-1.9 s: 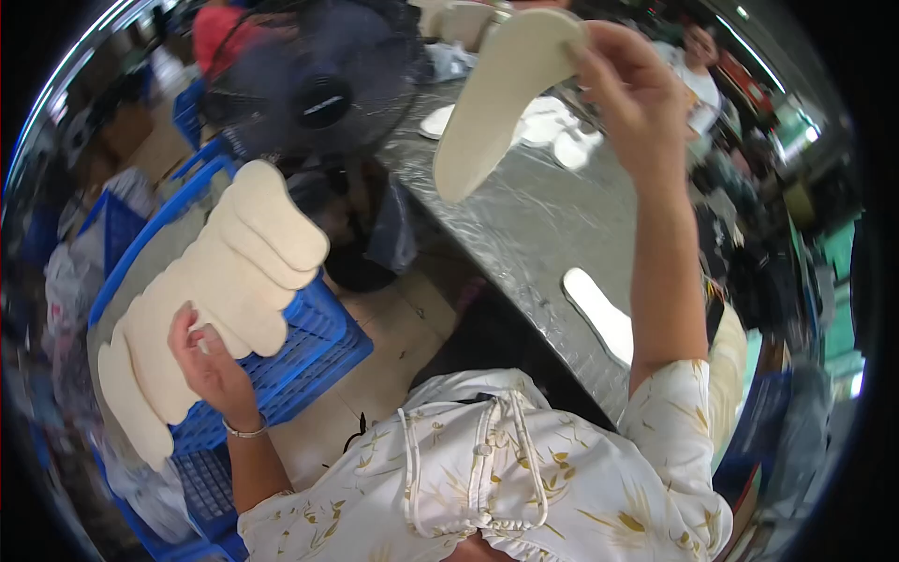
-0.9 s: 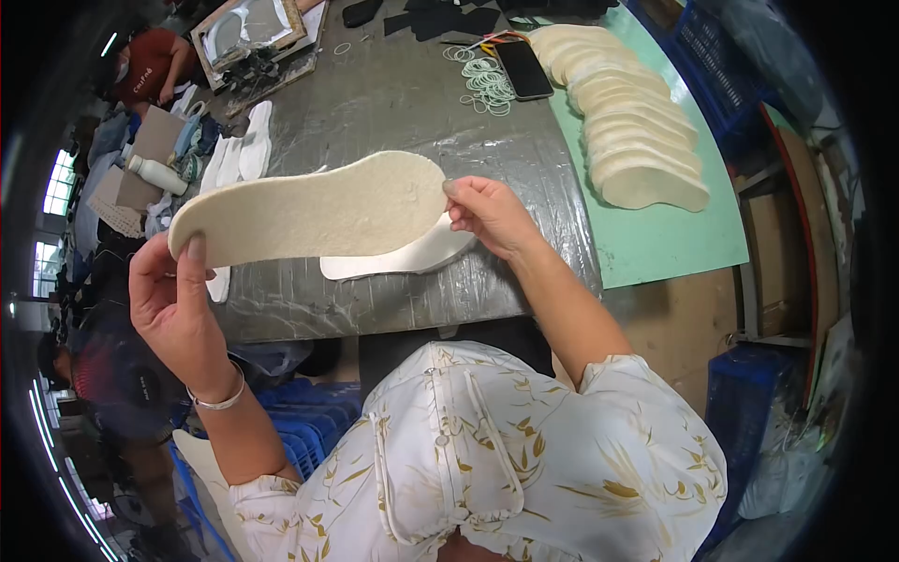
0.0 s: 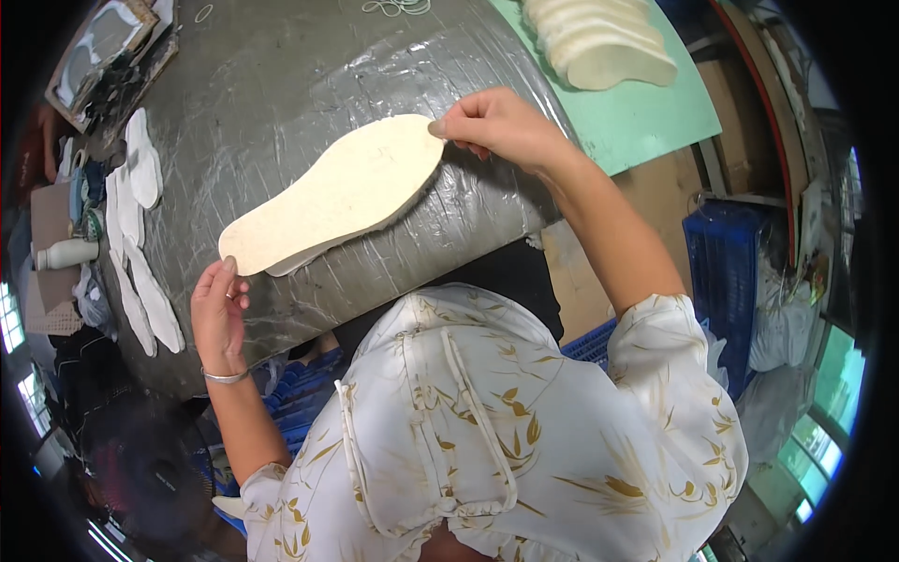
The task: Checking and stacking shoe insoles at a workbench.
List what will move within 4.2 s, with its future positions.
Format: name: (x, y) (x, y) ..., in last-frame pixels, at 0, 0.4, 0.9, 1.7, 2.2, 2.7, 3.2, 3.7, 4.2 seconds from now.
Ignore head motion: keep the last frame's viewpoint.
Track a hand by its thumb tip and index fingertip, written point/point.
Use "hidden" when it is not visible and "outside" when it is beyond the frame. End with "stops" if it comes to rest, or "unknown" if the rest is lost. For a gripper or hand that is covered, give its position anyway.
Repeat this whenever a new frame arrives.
left hand: (226, 261)/(230, 263) (230, 266)/(238, 275) (228, 267)/(236, 271) (233, 266)/(239, 273) (237, 262)/(244, 267) (246, 257)/(252, 267) (258, 251)/(269, 254) (265, 243)/(276, 246) (270, 240)/(281, 242)
right hand: (431, 130)/(455, 146) (421, 135)/(436, 146) (413, 134)/(435, 148) (417, 138)/(441, 150) (420, 139)/(434, 145) (425, 130)/(443, 139) (432, 123)/(455, 129) (439, 119)/(463, 121) (317, 239)/(276, 198)

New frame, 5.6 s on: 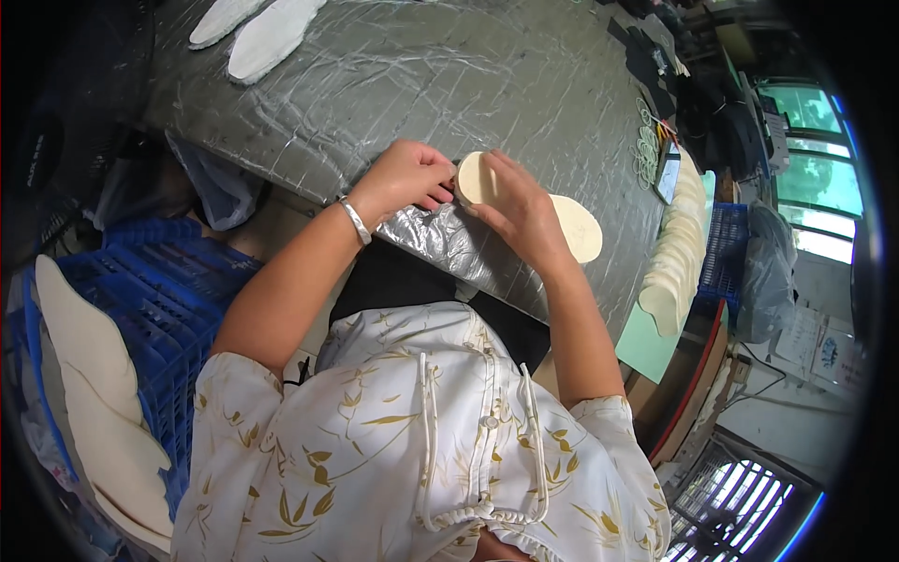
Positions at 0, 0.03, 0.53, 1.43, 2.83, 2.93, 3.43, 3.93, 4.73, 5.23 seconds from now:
cream foam insole: (528, 209) (529, 209) (532, 213) (536, 236) (553, 247) (556, 249) (556, 252) (556, 246) (594, 222) (562, 231)
white fleece insole: hidden hidden hidden (543, 220) (561, 240) (564, 241) (561, 245) (561, 238) (603, 211) (568, 219)
left hand: (455, 170)/(455, 179) (454, 170)/(454, 178) (462, 178)/(461, 174) (458, 194)/(471, 181) (547, 252)/(562, 240) (545, 249)/(556, 240) (529, 247)/(550, 232) (522, 234)/(537, 227) (560, 206)/(572, 189) (501, 202)/(517, 181)
right hand: (476, 213)/(491, 158) (475, 213)/(490, 158) (466, 222)/(498, 153) (595, 274)/(597, 260) (583, 277)/(605, 248) (593, 285)/(622, 252) (589, 292)/(613, 274) (584, 281)/(593, 270) (621, 257)/(638, 238) (604, 271)/(620, 251)

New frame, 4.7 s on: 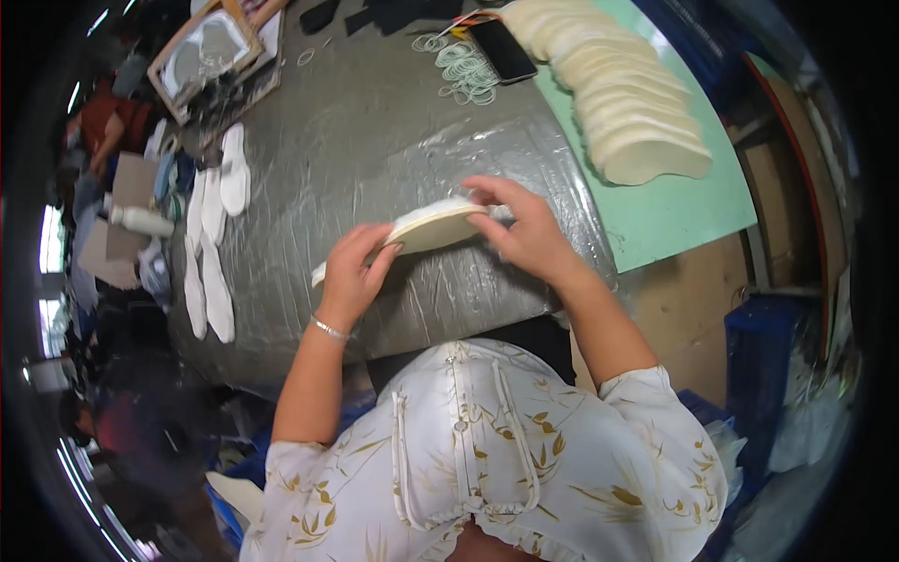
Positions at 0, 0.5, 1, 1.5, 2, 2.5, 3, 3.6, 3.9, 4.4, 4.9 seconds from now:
cream foam insole: (419, 232) (419, 253) (409, 260) (408, 263) (415, 251) (562, 203) (669, 166) (658, 184) (651, 176) (660, 179) (645, 178)
white fleece insole: (416, 214) (421, 239) (411, 247) (409, 250) (414, 237) (558, 173) (662, 146) (660, 168) (651, 155) hidden hidden
left hand: (391, 250)/(385, 229) (368, 285)/(364, 261) (381, 272)/(378, 262) (388, 270)/(385, 265) (303, 271)/(303, 268) (333, 283)/(333, 284) (409, 294)/(409, 290) (433, 298)/(429, 296) (431, 306)/(430, 303) (437, 301)/(440, 296) (429, 298)/(428, 296)
right hand: (479, 220)/(471, 187) (506, 231)/(498, 201) (511, 236)/(505, 207) (511, 243)/(506, 211) (511, 242)/(506, 215) (659, 192)/(658, 163) (617, 184)/(615, 184) (660, 191)/(686, 183) (662, 170)/(686, 164) (636, 170)/(629, 149) (644, 170)/(647, 142)

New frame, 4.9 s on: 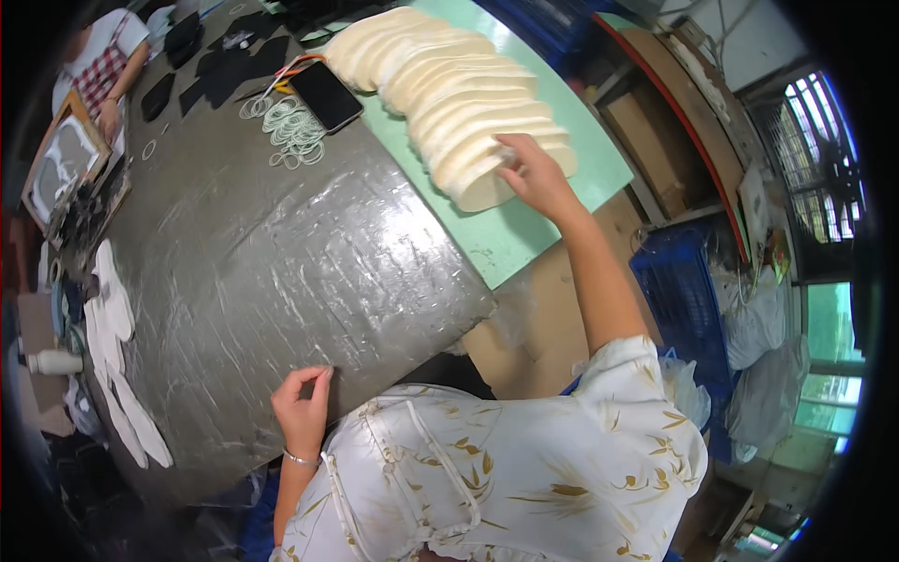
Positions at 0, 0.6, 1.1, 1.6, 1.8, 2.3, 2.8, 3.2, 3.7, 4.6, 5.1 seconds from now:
white fleece insole: (142, 423) (142, 423) (142, 423) (142, 423) (141, 414) (162, 446) (182, 432) (214, 408) (267, 560) stops
left hand: (322, 373)/(321, 371) (252, 429)/(250, 422) (312, 486)/(299, 490) (167, 451)/(168, 453) (170, 442)/(174, 440) (214, 410)/(217, 403) (247, 406)/(237, 393) (223, 427)/(214, 420) (251, 441)/(226, 434) outside outside
right hand: (503, 175)/(501, 144) (456, 203)/(448, 184) (388, 233)/(376, 224) (405, 265)/(391, 231) (417, 274)/(404, 254) (333, 331)/(318, 320) (308, 291)/(307, 280) (278, 285)/(289, 291) (414, 250)/(430, 262) (209, 267)/(203, 247) (203, 307)/(197, 289)

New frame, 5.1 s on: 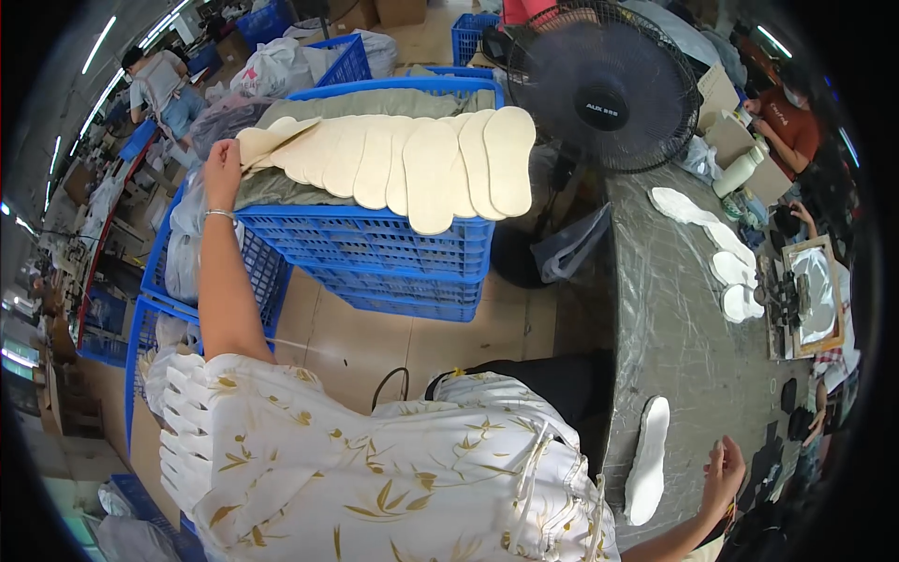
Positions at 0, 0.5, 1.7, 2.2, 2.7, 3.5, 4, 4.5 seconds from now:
cream foam insole: (267, 142) (265, 155) (209, 46) outside (507, 165) (573, 98) (708, 96) (746, 366)
cream foam insole: (291, 146) (287, 153) (216, 62) (308, 15) (462, 167) (473, 154) (480, 149) (483, 162)
left hand: (238, 144)/(241, 147) (245, 202)/(237, 180) (170, 58)/(163, 65) (259, 14)/(250, 7) (486, 238)/(491, 225) (484, 242)/(485, 200) (479, 224)/(487, 191) (490, 173)/(495, 133)
right hand: (719, 445)/(724, 438) (584, 318)/(591, 291) (476, 231)/(476, 196) (557, 199)/(554, 189) (529, 252)/(541, 221) (636, 96)/(633, 103) (760, 130)/(758, 125) (791, 336)/(806, 319)

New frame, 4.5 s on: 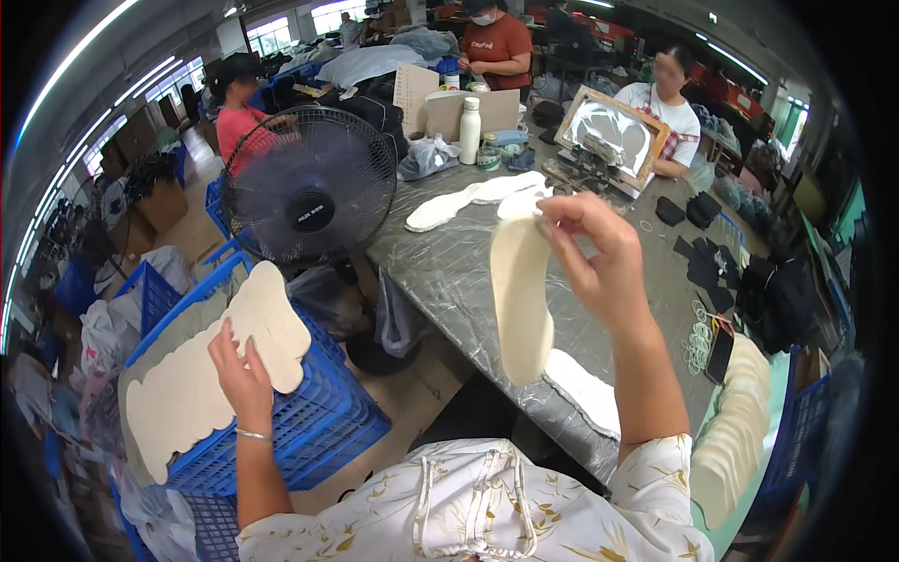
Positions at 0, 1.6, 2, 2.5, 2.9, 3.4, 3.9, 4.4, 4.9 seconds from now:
cream foam insole: (521, 298) (604, 355) (603, 370) (595, 374) (612, 357) (590, 389) stops
left hand: (259, 346)/(239, 317) (559, 309)/(559, 297) (567, 323)/(570, 311) (543, 317)/(543, 311) (553, 292)/(547, 281) (533, 324)/(531, 314) stops
right hand: (542, 228)/(538, 203) (652, 399)/(649, 392) (645, 424)/(644, 426) (647, 430)/(639, 436) (664, 393)/(657, 404) (639, 425)/(632, 434) stops

